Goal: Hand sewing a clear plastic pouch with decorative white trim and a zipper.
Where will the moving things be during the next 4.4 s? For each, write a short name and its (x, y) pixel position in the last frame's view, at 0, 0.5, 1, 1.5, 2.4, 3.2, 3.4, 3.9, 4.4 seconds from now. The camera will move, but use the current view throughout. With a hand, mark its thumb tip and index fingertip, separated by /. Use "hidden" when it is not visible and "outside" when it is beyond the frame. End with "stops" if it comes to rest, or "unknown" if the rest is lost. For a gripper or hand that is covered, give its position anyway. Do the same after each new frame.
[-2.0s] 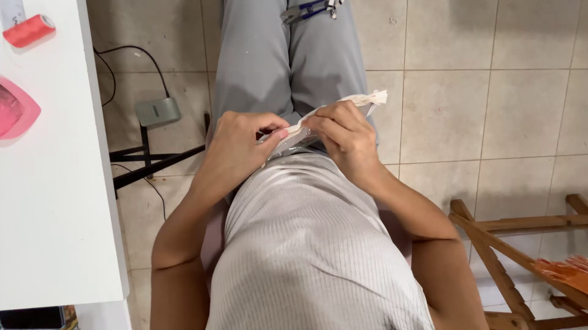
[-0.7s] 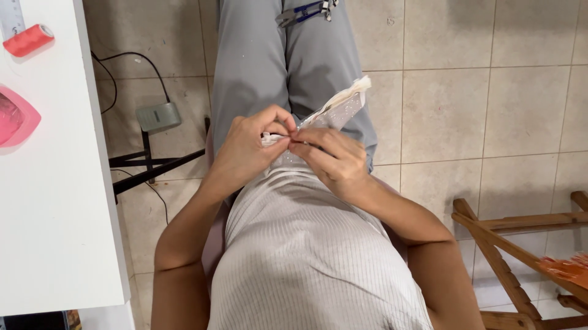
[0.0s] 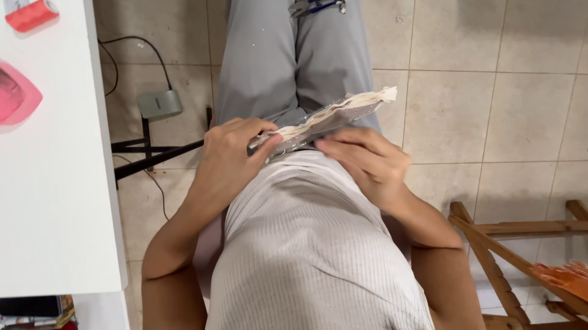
clear plastic zipper pouch with white trim: (317, 124) (312, 118) (311, 117) (311, 117) (312, 117) (316, 120) (320, 111) (312, 111) (296, 126)
left hand: (277, 133)/(276, 132) (272, 131)/(275, 135) (272, 131)/(275, 134) (272, 132)/(275, 134) (277, 139)/(284, 140) (286, 146)/(293, 143) (278, 141)/(285, 136) (269, 124)/(275, 123) (290, 119)/(292, 110)
right hand: (328, 151)/(319, 144) (318, 133)/(303, 134) (320, 125)/(306, 132) (317, 126)/(307, 131) (308, 129)/(300, 131) (293, 151)/(287, 148) (292, 148)/(281, 143) (256, 221)/(257, 221) (302, 112)/(305, 105)

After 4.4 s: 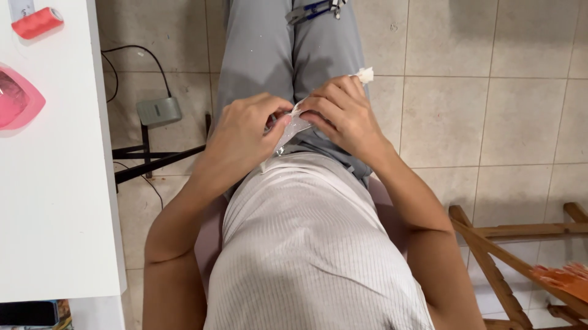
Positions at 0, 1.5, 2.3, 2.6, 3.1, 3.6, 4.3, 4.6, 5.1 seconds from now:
clear plastic zipper pouch with white trim: (294, 126) (314, 123) (310, 126) (323, 125) (321, 128) (320, 128) (327, 129) (283, 110) (283, 110)
left hand: (289, 119)/(291, 110) (315, 106)/(316, 110) (318, 105)/(322, 106) (338, 103)/(344, 100) (343, 101)/(348, 102) (343, 101)/(347, 102) (355, 103)/(378, 72) (357, 94)/(366, 94) (25, 114)/(38, 114)
right hand: (301, 113)/(303, 106) (342, 110)/(342, 108) (362, 96)/(363, 96) (373, 91)/(372, 92) (361, 97)/(364, 97) (358, 99)/(361, 98) (369, 101)/(375, 102) (359, 103)/(367, 102) (344, 78)/(345, 69)

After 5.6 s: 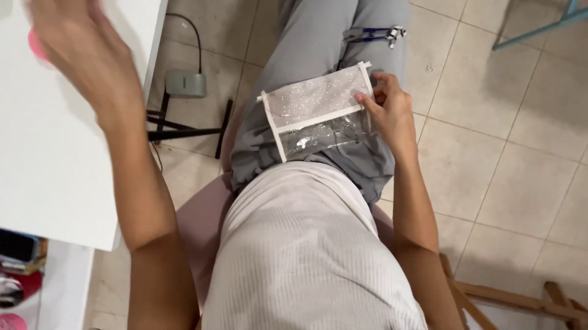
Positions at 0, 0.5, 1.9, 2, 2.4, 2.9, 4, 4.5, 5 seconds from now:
clear plastic zipper pouch with white trim: (321, 112) (326, 114) (326, 124) (326, 123) (325, 124) (328, 132) (361, 148) (352, 148) (349, 152)
sewing needle: hidden hidden hidden hidden hidden hidden (345, 92) (335, 114) (336, 122)
left hand: (96, 10)/outside (266, 102)/(269, 85) (276, 116)/(269, 108) (273, 114)/(269, 111) (273, 112)/(269, 110) (288, 115)/(288, 113) (328, 127)/(329, 124) (324, 120)/(328, 115) (330, 125)/(332, 122)
right hand: (357, 95)/(370, 83) (299, 123)/(298, 114) (287, 105)/(283, 107) (290, 104)/(286, 107) (291, 104)/(288, 108) (301, 93)/(299, 94) (352, 78)/(352, 74) (340, 110)/(338, 109) (335, 119)/(336, 121)

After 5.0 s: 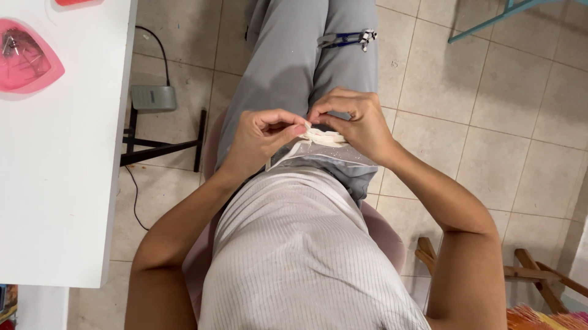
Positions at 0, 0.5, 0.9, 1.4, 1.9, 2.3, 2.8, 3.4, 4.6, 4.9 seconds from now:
clear plastic zipper pouch with white trim: (326, 151) (327, 151) (329, 152) (321, 150) (343, 146) (362, 137) (363, 138) (364, 134) (354, 155) (351, 156)
sewing needle: (310, 123) (312, 125) (313, 125) (318, 134) (322, 143) (325, 150) (328, 146) (323, 143) (333, 94) (345, 88)
left hand: (304, 127)/(306, 123) (309, 129)/(310, 124) (309, 127)/(310, 123) (309, 128)/(309, 126) (310, 125)/(309, 123) (318, 129)/(321, 132) (319, 129)/(321, 135) (322, 131)/(323, 134) (324, 140)/(322, 142) (319, 144)/(317, 144)
right hand: (309, 120)/(310, 121) (310, 124)/(312, 126) (313, 124)/(314, 115) (317, 137)/(308, 137) (345, 170)/(339, 168) (327, 154)/(331, 154) (333, 155)/(336, 158) (328, 157)/(330, 158) (330, 99)/(327, 99) (346, 89)/(345, 87)

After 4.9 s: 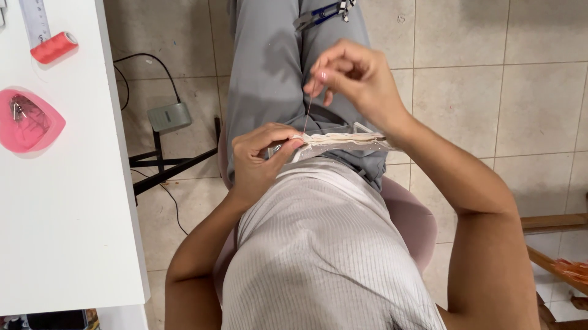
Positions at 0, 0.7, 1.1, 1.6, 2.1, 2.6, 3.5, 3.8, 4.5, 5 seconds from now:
clear plastic zipper pouch with white trim: (338, 145) (323, 148) (323, 147) (326, 146) (318, 145) (315, 142) (316, 143) (320, 137) (308, 136) (306, 143)
sewing needle: (313, 77) (297, 128) (295, 132) hidden hidden hidden hidden hidden hidden hidden
left hand: (302, 140)/(300, 141) (298, 137)/(299, 137) (298, 136)/(300, 136) (298, 136)/(297, 138) (295, 133)/(296, 132) (292, 131)/(295, 130) (281, 125)/(282, 125) (273, 121)/(273, 125) (264, 116)/(268, 113) (269, 121)/(272, 120)
right hand: (314, 78)/(313, 76) (307, 118)/(306, 129) (308, 120)/(306, 132) (309, 117)/(306, 117) (305, 131)/(310, 132) (322, 132)/(325, 135) (315, 134)/(318, 133) (235, 82)/(236, 85) (115, 123)/(125, 124) (265, 127)/(266, 126)

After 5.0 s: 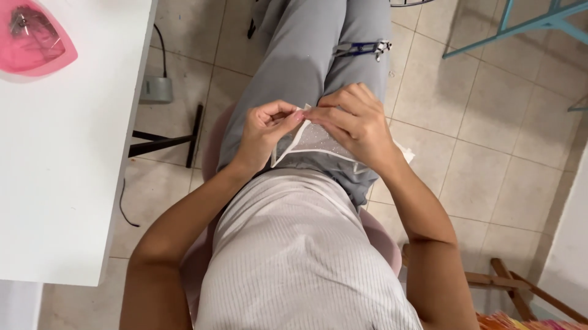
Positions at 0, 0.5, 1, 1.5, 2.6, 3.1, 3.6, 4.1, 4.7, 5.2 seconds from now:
clear plastic zipper pouch with white trim: (326, 145) (327, 133) (327, 127) (324, 112) stops
blue thread snips: (361, 49) (361, 49) (340, 54) (300, 67) (157, 99) (123, 114) stops
red thread spool: outside outside outside outside outside outside (110, 41) (64, 126) (33, 147) outside
left hand: (302, 114)/(302, 114) (302, 97)/(299, 82) (289, 69)/(293, 67) (281, 55)/(284, 50) (97, 132)/(101, 110) (61, 169)/(66, 151) (63, 115)/(6, 75) (10, 265)/(9, 262) outside (50, 242)/(57, 231)
right hand: (311, 115)/(309, 115) (312, 84)/(316, 87) (345, 59)/(346, 44) (301, 81)/(319, 67) (150, 110)/(140, 86) (101, 76)/(70, 63) (115, 48)/(101, 27) (80, 131)/(58, 125) (33, 146)/(29, 140) outside

